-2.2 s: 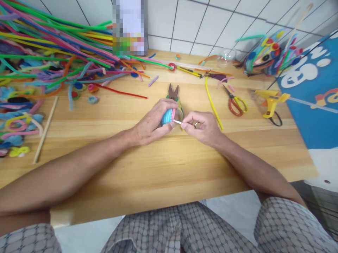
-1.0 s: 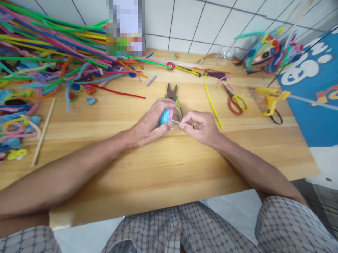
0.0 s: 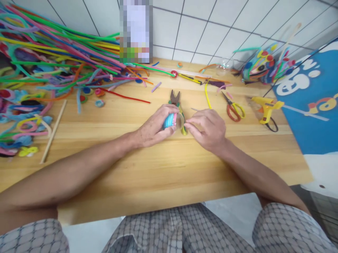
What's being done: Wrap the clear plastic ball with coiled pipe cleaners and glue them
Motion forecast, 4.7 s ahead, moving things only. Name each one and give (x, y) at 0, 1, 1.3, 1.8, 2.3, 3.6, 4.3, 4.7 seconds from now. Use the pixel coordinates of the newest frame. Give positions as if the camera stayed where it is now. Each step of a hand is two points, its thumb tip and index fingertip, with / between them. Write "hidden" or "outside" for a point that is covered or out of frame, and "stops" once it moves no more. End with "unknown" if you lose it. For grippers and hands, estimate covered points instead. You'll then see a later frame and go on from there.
right hand: (185, 125)/(184, 122) (178, 138)/(172, 123) (178, 137)/(172, 123) (177, 140)/(174, 122) (178, 142)/(176, 122) (178, 141)/(175, 124) stops

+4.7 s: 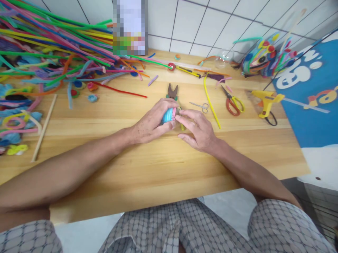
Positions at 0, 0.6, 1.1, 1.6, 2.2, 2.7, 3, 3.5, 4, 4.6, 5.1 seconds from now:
left hand: (176, 127)/(180, 112) (178, 129)/(184, 112) (178, 127)/(184, 113) (178, 128)/(184, 114) (178, 130)/(184, 114) (178, 129)/(184, 114) (179, 128)/(184, 114) (178, 129)/(184, 114) (175, 124)/(179, 107) (175, 123)/(175, 103) (174, 121)/(176, 104)
right hand: (178, 137)/(173, 119) (181, 120)/(182, 110) (179, 122)/(181, 110) (179, 121)/(181, 109) (179, 122)/(180, 108) (179, 122)/(181, 107) (178, 123)/(180, 107) (178, 122)/(180, 107) (181, 121)/(182, 123) (174, 123)/(177, 110) (173, 123)/(178, 110)

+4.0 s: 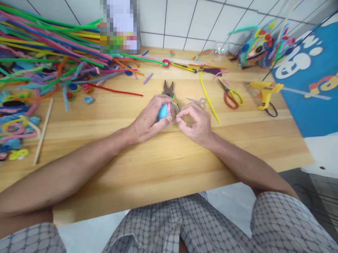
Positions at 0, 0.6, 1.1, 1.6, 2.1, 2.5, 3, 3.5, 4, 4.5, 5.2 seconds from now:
clear plastic ball wrapped in blue and pink pipe cleaners: (167, 112) (166, 109) (167, 109) (165, 109) (164, 108) (165, 110) (164, 109) (165, 111) (166, 110) (167, 102) (168, 107)
left hand: (172, 120)/(174, 103) (171, 119)/(170, 99) (170, 117)/(172, 100) (174, 124)/(170, 96) (169, 116)/(165, 96) (170, 110)/(168, 99) (167, 101)/(166, 94) (167, 106)/(169, 99) (165, 124)/(171, 93) (173, 115)/(165, 89) (168, 110)/(159, 100)
right hand: (177, 117)/(179, 119) (171, 120)/(173, 106) (170, 120)/(174, 106) (169, 121)/(173, 105) (168, 123)/(172, 102) (169, 121)/(172, 103) (168, 127)/(168, 98) (172, 119)/(170, 103) (175, 126)/(175, 103) (175, 116)/(181, 98) (172, 117)/(176, 101)

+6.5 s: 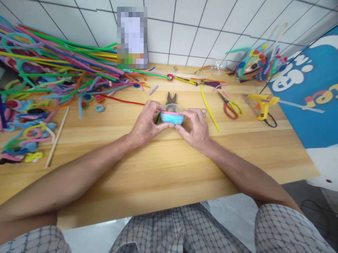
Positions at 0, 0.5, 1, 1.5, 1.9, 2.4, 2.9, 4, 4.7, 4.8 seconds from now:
left hand: (175, 126)/(164, 112) (176, 126)/(164, 114) (176, 126)/(169, 110) (175, 127)/(171, 110) (176, 126)/(168, 111) (176, 127)/(169, 111) (175, 125)/(171, 105) (172, 123)/(168, 108) (173, 125)/(172, 110) (174, 125)/(172, 111)
right hand: (176, 125)/(179, 113) (175, 125)/(180, 112) (176, 124)/(179, 108) (176, 126)/(179, 110) (176, 126)/(181, 109) (176, 126)/(178, 110) (178, 125)/(187, 106) (171, 129)/(178, 110) stops

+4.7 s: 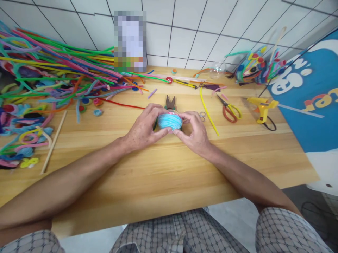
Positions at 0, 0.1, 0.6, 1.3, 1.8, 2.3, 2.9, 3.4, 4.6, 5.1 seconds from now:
left hand: (172, 129)/(170, 114) (172, 130)/(170, 116) (172, 130)/(166, 117) (172, 126)/(166, 119) (173, 130)/(171, 118) (171, 127)/(170, 118) (174, 133)/(170, 110) (168, 130)/(163, 106) (165, 113)/(166, 111) (171, 131)/(174, 110)
right hand: (173, 130)/(177, 117) (173, 131)/(177, 117) (170, 135)/(178, 110) (174, 131)/(181, 114) (171, 134)/(179, 112) (171, 132)/(177, 117) (174, 129)/(179, 115) (182, 128)/(186, 111) (177, 131)/(180, 117) (176, 128)/(182, 118)

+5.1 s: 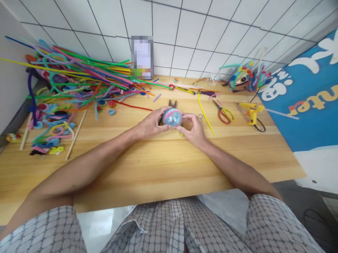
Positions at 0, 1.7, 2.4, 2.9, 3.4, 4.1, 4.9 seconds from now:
left hand: (173, 129)/(175, 111) (192, 177)/(199, 156) (158, 119)/(161, 114) (156, 111)/(158, 114) (133, 77)/(135, 77) (126, 82)/(119, 66) (104, 72)/(109, 62)
right hand: (177, 127)/(182, 119) (170, 165)/(168, 164) (179, 145)/(179, 149) stops

